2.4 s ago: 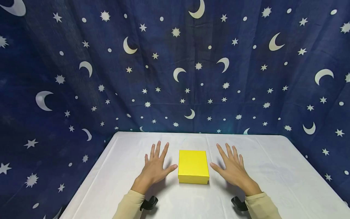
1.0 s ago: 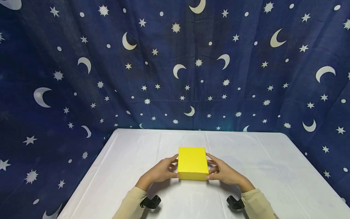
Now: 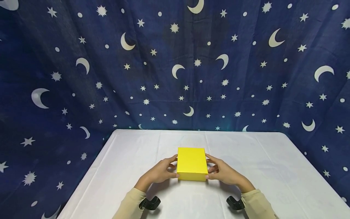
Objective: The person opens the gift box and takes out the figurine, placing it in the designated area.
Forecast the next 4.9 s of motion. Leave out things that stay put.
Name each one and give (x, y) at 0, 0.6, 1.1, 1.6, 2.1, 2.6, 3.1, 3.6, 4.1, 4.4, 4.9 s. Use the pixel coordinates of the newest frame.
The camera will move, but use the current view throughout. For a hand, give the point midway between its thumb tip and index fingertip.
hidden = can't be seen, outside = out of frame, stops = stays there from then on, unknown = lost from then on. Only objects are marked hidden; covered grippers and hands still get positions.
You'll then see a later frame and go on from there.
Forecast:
yellow square box lid: (192, 161) (193, 160) (192, 158) (192, 156) (193, 154) (193, 152) (192, 151) (192, 143) (189, 145) (188, 146) (185, 148)
left hand: (180, 165) (181, 164) (181, 163) (181, 161) (180, 157) (178, 154) (177, 151) (176, 147) (172, 148) (172, 147) (169, 150)
right hand: (206, 165) (206, 164) (207, 163) (208, 161) (209, 156) (209, 153) (208, 152) (210, 149) (208, 149) (207, 150) (204, 153)

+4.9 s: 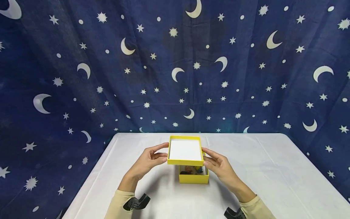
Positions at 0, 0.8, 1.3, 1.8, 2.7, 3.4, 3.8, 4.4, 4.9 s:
yellow square box lid: (185, 150) (183, 153) (177, 152) (169, 153) (158, 157) (157, 160) (156, 162) stops
left hand: (169, 152) (168, 154) (163, 153) (154, 153) (144, 157) (143, 160) (143, 161) (144, 163) (144, 164)
right hand: (205, 155) (201, 157) (194, 157) (184, 156) (171, 160) (169, 163) (168, 166) stops

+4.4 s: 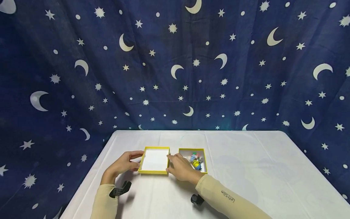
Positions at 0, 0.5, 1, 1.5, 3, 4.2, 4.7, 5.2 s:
left hand: (144, 160) (144, 162) (144, 164) (143, 158) (154, 148) (179, 159) (180, 161) (181, 163)
right hand: (167, 164) (167, 165) (167, 167) (166, 168) (177, 162) (196, 153) (199, 156) (198, 162)

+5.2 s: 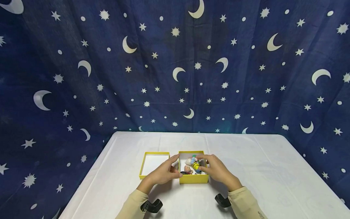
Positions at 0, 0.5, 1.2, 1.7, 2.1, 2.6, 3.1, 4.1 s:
yellow and blue minion figurine: (197, 168) (197, 168) (197, 167) (197, 168) (197, 168) (198, 167) (195, 160) (198, 155)
right hand: (198, 164) (198, 166) (198, 164) (200, 167) (201, 168) (201, 165) (198, 159) (197, 151)

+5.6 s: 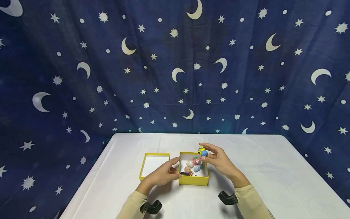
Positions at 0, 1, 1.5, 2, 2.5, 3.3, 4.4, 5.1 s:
yellow and blue minion figurine: (203, 151) (217, 151) (221, 153) (221, 158) stops
right hand: (201, 152) (217, 151) (221, 153) (222, 158) (223, 160) (223, 160) (223, 151) (208, 153)

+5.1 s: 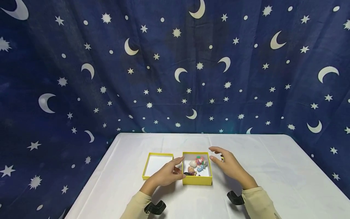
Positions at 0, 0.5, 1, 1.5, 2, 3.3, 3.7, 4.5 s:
small peach-colored doll figurine: (192, 171) (192, 171) (192, 171) (192, 171) (192, 171) (192, 170) (193, 170) (192, 163)
right hand: (211, 153) (202, 159) (197, 167) (195, 169) (194, 171) (194, 174) (195, 173) (192, 164)

